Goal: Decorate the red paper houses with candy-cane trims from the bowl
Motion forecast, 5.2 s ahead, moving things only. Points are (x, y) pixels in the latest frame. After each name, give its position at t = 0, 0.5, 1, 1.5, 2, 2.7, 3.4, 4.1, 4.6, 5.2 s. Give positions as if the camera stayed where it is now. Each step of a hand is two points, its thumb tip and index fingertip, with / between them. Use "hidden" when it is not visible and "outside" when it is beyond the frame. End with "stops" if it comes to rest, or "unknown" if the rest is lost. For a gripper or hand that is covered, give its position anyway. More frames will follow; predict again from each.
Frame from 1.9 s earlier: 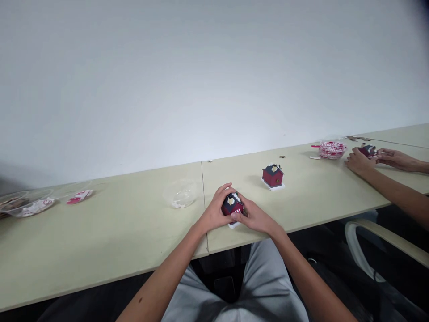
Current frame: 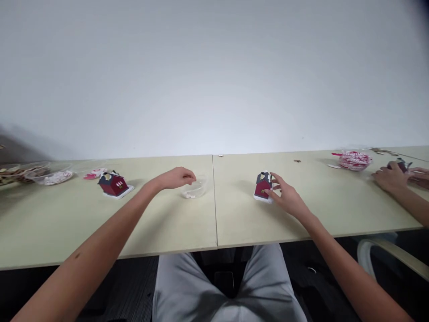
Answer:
red paper house with dark roof: (263, 187) (261, 190) (262, 191) (257, 192) (257, 192) (257, 192) (257, 193) (258, 192) (257, 199) (240, 209)
small candy-cane striped trim: hidden hidden (231, 181) (246, 193) (245, 194) (244, 192) (245, 193) (247, 194) (252, 200) (246, 215)
left hand: (193, 184)/(192, 185) (193, 193)/(190, 191) (234, 182)/(232, 184) (250, 190)/(246, 192) (249, 189)/(245, 194) (248, 189)/(240, 196) (249, 189)/(241, 195) (251, 192)/(247, 196) (254, 204)/(247, 183) (247, 222)/(250, 195)
right hand: (266, 190)/(270, 174) (262, 195)/(269, 176) (259, 196)/(270, 174) (251, 198)/(261, 175) (249, 199)/(264, 176) (248, 198)/(260, 176) (249, 199)/(261, 177) (250, 199)/(263, 177) (257, 204)/(264, 179) (240, 220)/(241, 190)

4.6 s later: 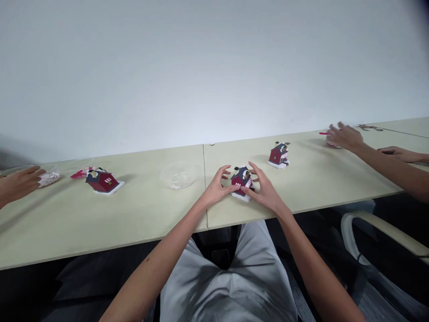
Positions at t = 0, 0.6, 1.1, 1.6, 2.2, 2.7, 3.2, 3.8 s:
red paper house with dark roof: (242, 182) (225, 193) (90, 204) (83, 202) (74, 199) hidden hidden hidden
red paper house with dark roof: (279, 155) (279, 155) (279, 155) (275, 157) (247, 177) (245, 177) (241, 178) (239, 179)
small candy-cane striped trim: (238, 184) (231, 198) (101, 203) hidden hidden hidden hidden hidden
small candy-cane striped trim: hidden hidden hidden hidden hidden hidden (219, 168) (230, 179)
left hand: (239, 187)/(233, 168) (232, 204)/(234, 179) (103, 200)/(92, 189) unknown
right hand: (242, 188)/(248, 163) (226, 203)/(226, 175) (279, 168)/(289, 152) (268, 158)/(281, 144) (245, 180)/(255, 159) (241, 181)/(250, 158) (236, 185)/(246, 160) (234, 186)/(244, 160)

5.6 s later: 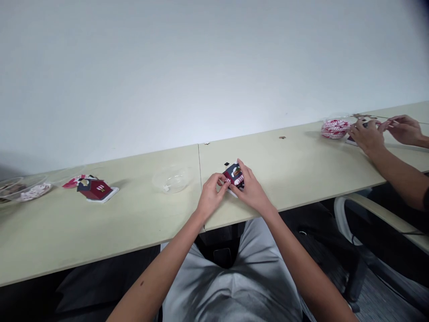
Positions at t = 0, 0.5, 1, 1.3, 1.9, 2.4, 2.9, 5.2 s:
red paper house with dark roof: (234, 177) (231, 178) (231, 177) (231, 178) (232, 177) (232, 177) (230, 179) (55, 216)
small candy-cane striped trim: (227, 181) (229, 184) (229, 184) (230, 184) (231, 182) (232, 182) (233, 184) (62, 210)
left hand: (228, 183)/(227, 181) (232, 185)/(224, 168) (231, 184)/(227, 171) (229, 183)/(228, 171) (228, 183)/(228, 170) (230, 186)/(228, 171) (230, 186)/(224, 165) (177, 161)/(175, 154)

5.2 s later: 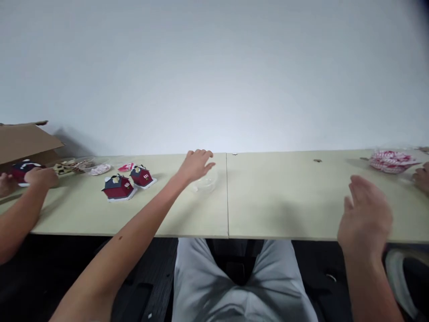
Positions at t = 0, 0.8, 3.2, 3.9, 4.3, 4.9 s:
clear plastic bowl: (204, 182) (204, 182) (204, 182) (137, 190) (149, 195) (180, 182)
right hand: (377, 192)/(359, 182) (276, 196)/(275, 209) (262, 211)/(268, 216) stops

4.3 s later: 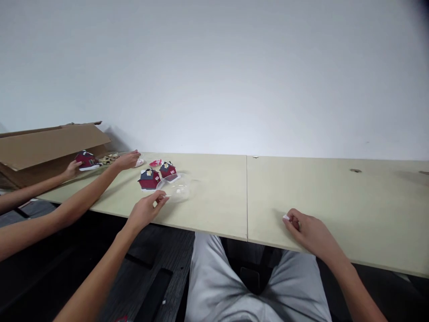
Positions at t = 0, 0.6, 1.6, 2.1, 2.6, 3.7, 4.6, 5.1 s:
red paper house with dark roof: outside outside outside outside outside outside (339, 182) (319, 185)
clear plastic bowl: (177, 189) (204, 179) (206, 181) (206, 181) (206, 181) (251, 191) (227, 180) (227, 180)
left hand: (167, 198)/(166, 197) (196, 189)/(194, 179) (116, 195)/(105, 189) unknown
right hand: (285, 220)/(290, 225) (285, 219)/(289, 224) (286, 217)/(288, 221) (285, 217)/(288, 221) (286, 217)/(288, 221) (253, 186)/(251, 182) (332, 180)/(348, 175) (309, 186)/(316, 180)

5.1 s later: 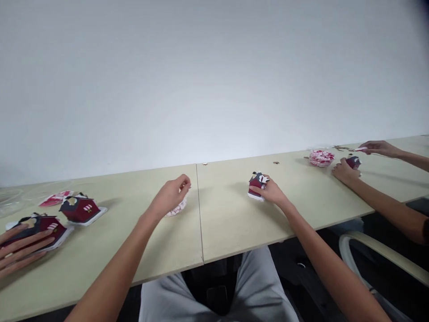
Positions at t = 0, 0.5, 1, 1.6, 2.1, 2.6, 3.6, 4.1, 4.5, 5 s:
red paper house with dark roof: (257, 185) (252, 185) (250, 186) (242, 190) stops
left hand: (189, 186)/(190, 188) (227, 196)/(229, 196) (225, 200)/(229, 198) stops
right hand: (251, 187)/(255, 180) (244, 186)/(255, 175) (243, 185)/(255, 166) (240, 191)/(249, 172) (267, 200)/(266, 196) (262, 195)/(258, 192) (249, 181)/(246, 179) (246, 182)/(242, 179) (244, 187)/(240, 182) (240, 195)/(241, 173)

